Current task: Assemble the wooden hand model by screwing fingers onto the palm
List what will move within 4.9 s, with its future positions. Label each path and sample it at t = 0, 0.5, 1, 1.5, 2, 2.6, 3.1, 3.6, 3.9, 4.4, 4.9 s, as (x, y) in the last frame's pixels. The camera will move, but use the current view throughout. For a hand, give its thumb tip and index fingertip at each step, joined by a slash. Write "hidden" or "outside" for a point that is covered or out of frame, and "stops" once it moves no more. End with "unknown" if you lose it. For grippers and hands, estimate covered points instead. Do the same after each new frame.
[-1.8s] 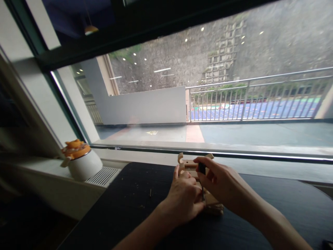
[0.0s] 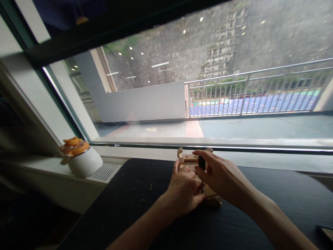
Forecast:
right hand: (199, 166)/(193, 155) (199, 166)/(194, 156) (200, 164)/(198, 159) (199, 165)/(196, 159) (200, 167)/(194, 157) (199, 167)/(197, 157) (202, 163)/(200, 158) (201, 165)/(198, 159) (202, 165)/(198, 156) stops

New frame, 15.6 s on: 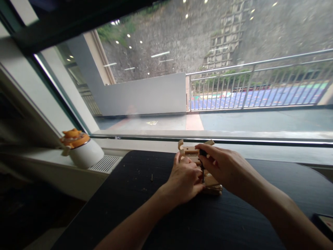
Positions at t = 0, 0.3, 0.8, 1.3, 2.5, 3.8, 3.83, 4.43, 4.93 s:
left hand: (207, 185)/(200, 183) (206, 185)/(200, 183) (207, 185)/(201, 183) (208, 185)/(202, 182) (207, 185)/(200, 184) (208, 187)/(203, 182) (208, 187)/(203, 181) (208, 184)/(208, 182) (208, 184)/(209, 179)
right hand: (203, 157)/(196, 151) (203, 154)/(201, 148) (203, 155)/(196, 148) (203, 156)/(195, 149) (204, 154)/(202, 151) (210, 156)/(203, 150) (209, 156)/(202, 151) (208, 166)/(199, 169) (205, 167)/(201, 168)

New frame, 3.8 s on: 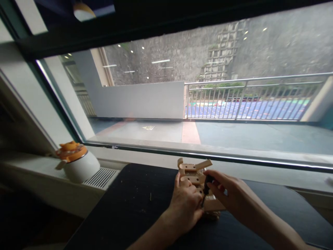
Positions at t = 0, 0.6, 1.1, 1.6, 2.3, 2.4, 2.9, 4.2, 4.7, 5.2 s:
small black-handled screwdriver: (207, 187) (205, 194) (203, 194) (202, 194) (206, 196) stops
left hand: (206, 212)/(202, 206) (207, 210)/(206, 207) (206, 210)/(207, 204) (207, 210)/(207, 205) (205, 205)/(205, 200) (206, 205)/(206, 201) (205, 209)/(204, 205) stops
right hand: (209, 184)/(202, 176) (209, 195)/(200, 197) (206, 195)/(202, 195) (205, 193)/(199, 195) (212, 194)/(207, 197) (209, 193)/(205, 195) (212, 192)/(207, 194) (212, 192)/(210, 196) (205, 189)/(209, 193) (208, 190)/(209, 193)

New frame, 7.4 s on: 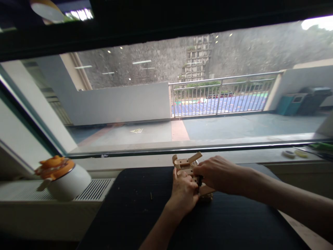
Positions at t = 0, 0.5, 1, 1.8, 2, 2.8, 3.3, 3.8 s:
right hand: (207, 178)/(204, 181) (203, 177)/(203, 178) (199, 176)/(204, 178) (205, 176)/(204, 179) (204, 176)/(203, 178) (204, 176)/(203, 179) (203, 176)/(203, 178) (205, 178)/(201, 182)

